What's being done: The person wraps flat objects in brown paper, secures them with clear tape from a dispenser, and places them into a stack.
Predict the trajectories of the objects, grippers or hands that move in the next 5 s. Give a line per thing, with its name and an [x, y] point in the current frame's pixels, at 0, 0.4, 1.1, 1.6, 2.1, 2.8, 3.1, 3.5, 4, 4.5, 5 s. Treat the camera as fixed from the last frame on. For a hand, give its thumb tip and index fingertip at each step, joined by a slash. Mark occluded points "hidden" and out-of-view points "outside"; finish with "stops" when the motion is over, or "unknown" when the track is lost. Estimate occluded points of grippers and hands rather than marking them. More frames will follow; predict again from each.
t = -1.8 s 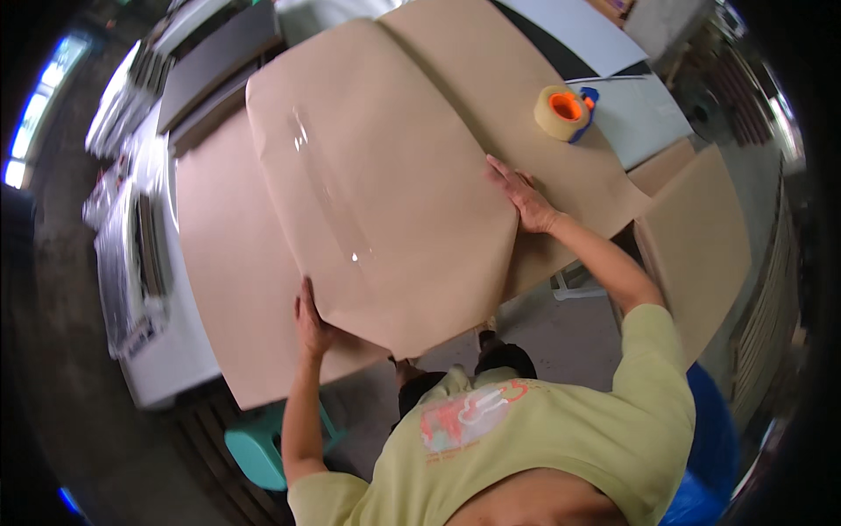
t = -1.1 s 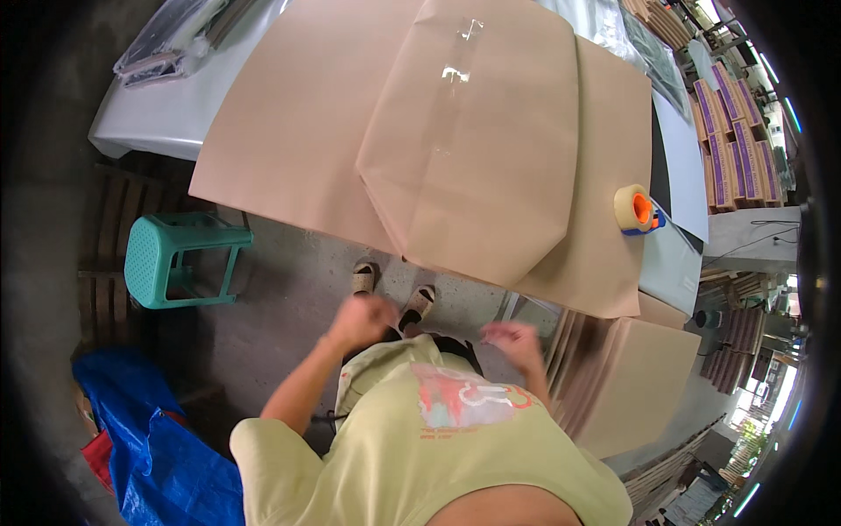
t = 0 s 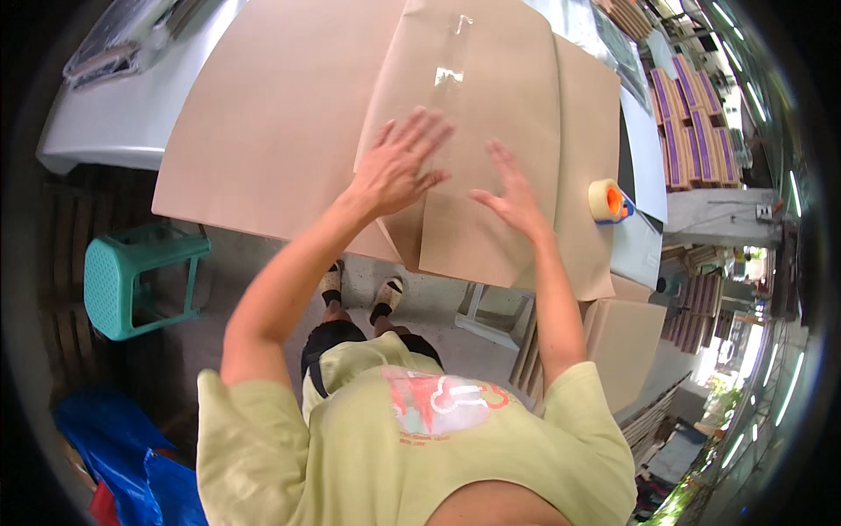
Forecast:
flat package wrapped in brown paper: [467, 118] [462, 114] [477, 122] [479, 114] [472, 100] [494, 102] [492, 107] [482, 108] [486, 99] [475, 100] [483, 98]
blue and orange tape dispenser with tape roll: [610, 201] [610, 201] [610, 201] [610, 201] [610, 201] [610, 201] [609, 203] [607, 182] [502, 155] [523, 177] [491, 160]
left hand: [429, 170]/[432, 127] [398, 201]/[413, 159] [442, 207]/[470, 180] [429, 197]/[464, 174] [383, 206]/[412, 171] [469, 205]/[445, 166] [462, 175]/[416, 155] [472, 162]/[423, 141] [388, 131]/[417, 127] [408, 123]/[413, 121] [396, 133]/[352, 116]
right hand: [481, 204]/[498, 152] [460, 218]/[465, 167] [522, 236]/[525, 198] [521, 228]/[507, 210] [526, 222]/[520, 216] [514, 208]/[520, 202] [604, 208]/[612, 212] [606, 187]/[615, 184] [513, 158]/[488, 133] [528, 186]/[511, 168] [492, 160]/[467, 148]

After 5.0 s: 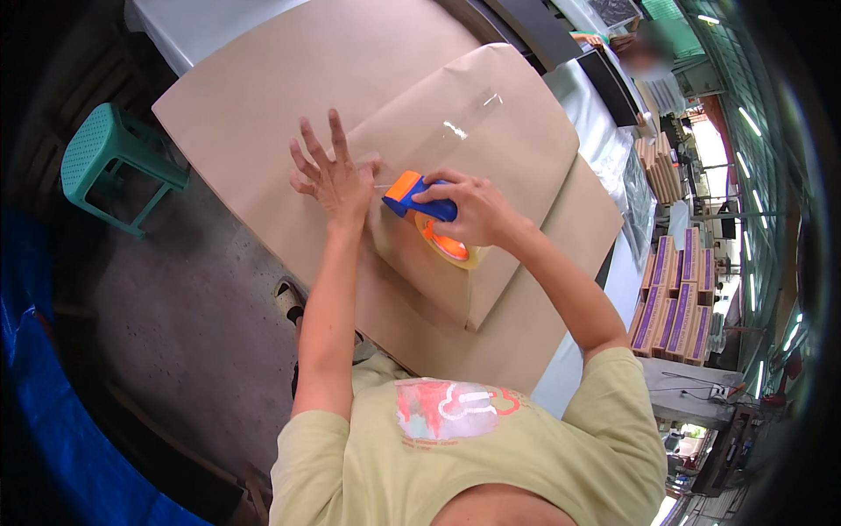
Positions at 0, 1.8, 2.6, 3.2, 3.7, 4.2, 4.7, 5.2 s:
flat package wrapped in brown paper: [467, 164] [469, 161] [390, 90] [397, 134] [423, 118] [417, 115] [417, 124] [420, 112]
blue and orange tape dispenser with tape roll: [436, 220] [562, 343] stops
left hand: [369, 160]/[334, 120] [389, 115]/[365, 115] [470, 130]/[504, 117] [332, 69]/[326, 70] [287, 111]/[295, 98] [299, 127]/[313, 68] [301, 143]/[299, 111] [320, 81]/[286, 78]
right hand: [440, 223]/[422, 201] [524, 296]/[529, 293] [286, 88]/[290, 93] [466, 181]/[493, 185] [466, 279]/[468, 258] [442, 247]/[478, 214] [413, 260]/[460, 241] [462, 236]/[461, 242]

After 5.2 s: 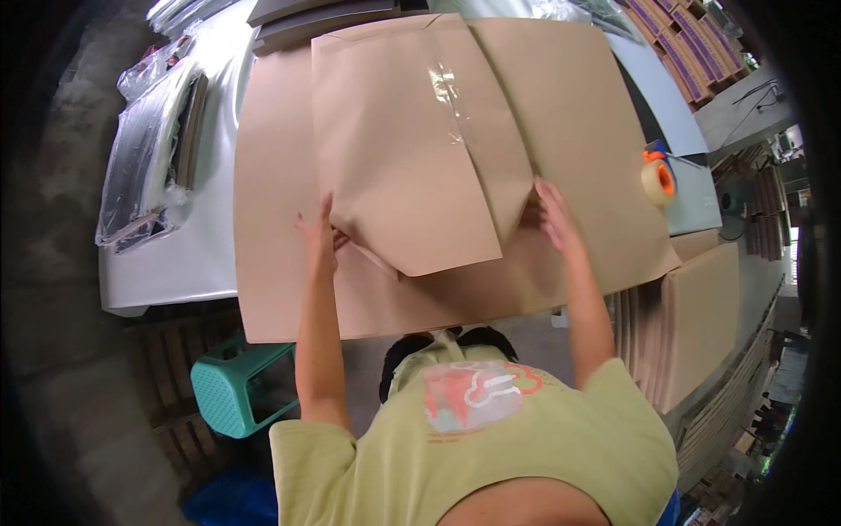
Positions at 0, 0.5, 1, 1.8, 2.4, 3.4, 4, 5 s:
flat package wrapped in brown paper: [414, 135] [410, 148] [407, 135] [415, 131] [417, 120] [400, 124] [403, 108] [404, 108]
left hand: [332, 199]/[302, 217] [378, 227]/[328, 224] [368, 140]/[361, 107] [443, 210]/[434, 160] [415, 210]/[430, 177] [343, 218]/[360, 188] [344, 218]/[370, 194] [385, 169]/[371, 156]
right hand: [534, 183]/[533, 181] [496, 233]/[503, 217] [419, 149]/[421, 113] [507, 206]/[494, 159] [510, 197]/[489, 170] [496, 195]/[476, 182] [505, 185]/[484, 171] [491, 167]/[494, 158]

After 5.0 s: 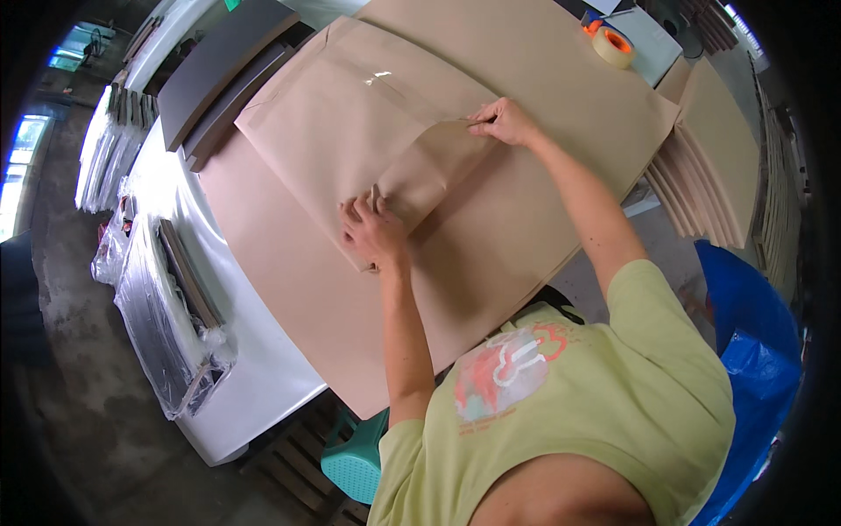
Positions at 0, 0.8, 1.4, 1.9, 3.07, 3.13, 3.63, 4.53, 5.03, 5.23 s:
flat package wrapped in brown paper: [361, 131] [374, 131] [374, 119] [372, 135] [363, 144] [363, 144] [369, 139] [394, 137] [382, 127] [374, 126]
blue and orange tape dispenser with tape roll: [610, 42] [610, 42] [602, 49] [499, 6] [423, 150] [424, 149] [425, 144] [500, 52] [581, 32] [582, 39]
left hand: [385, 196]/[364, 194] [455, 181]/[403, 170] [395, 167]/[356, 208] [392, 162]/[358, 183] [366, 178]/[324, 211] [367, 180]/[325, 210] [386, 176]/[348, 181] [373, 177]/[340, 187] [368, 201]/[331, 219] [382, 255]/[340, 242]
right hand: [472, 131]/[469, 122] [459, 181]/[425, 140] [611, 55]/[613, 39] [523, 4]/outside [435, 134]/[401, 147] [428, 138]/[397, 150] [421, 142]/[397, 156] [497, 58]/[484, 61] [582, 16]/[560, 14] [578, 23]/[565, 14]

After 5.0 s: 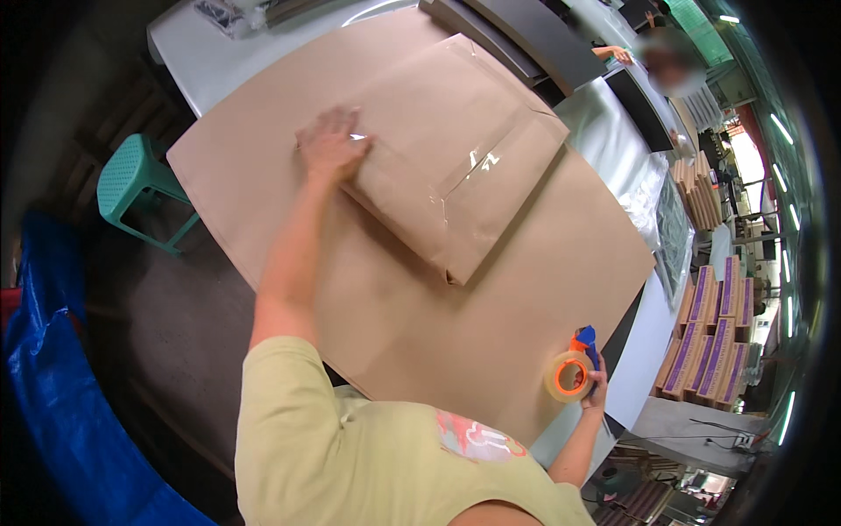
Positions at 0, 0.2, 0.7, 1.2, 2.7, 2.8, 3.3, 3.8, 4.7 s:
flat package wrapped in brown paper: [440, 155] [443, 147] [446, 146] [406, 175] [383, 233] [402, 236] [483, 452] [478, 523] outside
left hand: [363, 143]/[347, 110] [311, 160]/[324, 119] [308, 149]/[324, 128] [289, 117]/[324, 134] [421, 227]/[438, 243] [425, 253]/[437, 260] [480, 393]/[478, 376] [529, 437]/[524, 422] [519, 465]/[518, 457]
right hand: [593, 370]/[591, 348] [584, 367]/[592, 355] [520, 221]/[528, 216] [488, 268]/[491, 257] [609, 501]/[647, 462] [621, 502]/[657, 471] outside outside outside

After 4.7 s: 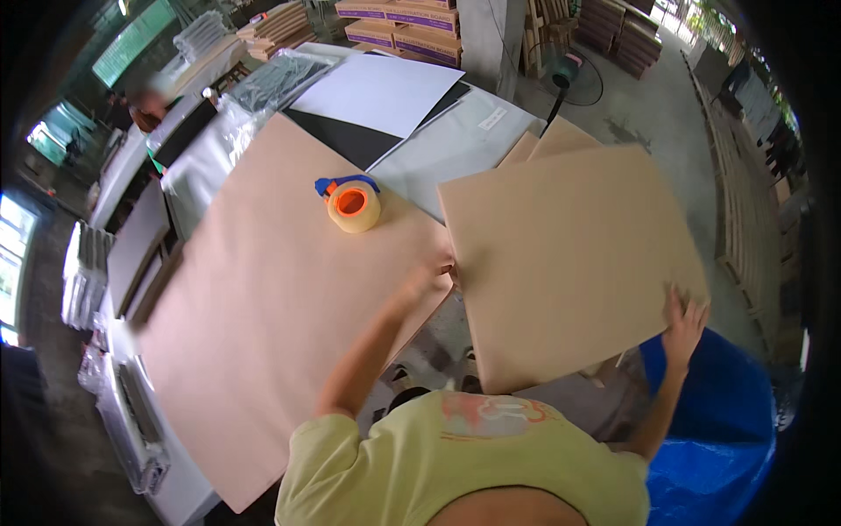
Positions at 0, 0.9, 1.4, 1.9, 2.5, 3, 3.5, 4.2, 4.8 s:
flat package wrapped in brown paper: [572, 263] [545, 260] [552, 266] [568, 261] [554, 256] [505, 309] stops
black panel in clear plastic wrap: [129, 427] [129, 427] [129, 427] [129, 427] [129, 427] [129, 427] [129, 427] [125, 439] [159, 474]
left hand: [428, 245]/[433, 239] [422, 250]/[416, 232] [509, 298]/[460, 286] [507, 272]/[463, 245] [497, 276]/[445, 248] [417, 452]/[410, 431] [179, 484]/[176, 484] [146, 461]/[152, 460] [195, 493]/[201, 492]
right hand: [674, 311]/[672, 281] [476, 279]/[494, 224] [646, 333]/[644, 335] [650, 339]/[644, 335] [648, 329]/[640, 319] [665, 263]/[672, 235] [276, 436]/[271, 425] [269, 476]/[263, 464] [162, 434]/[176, 435]

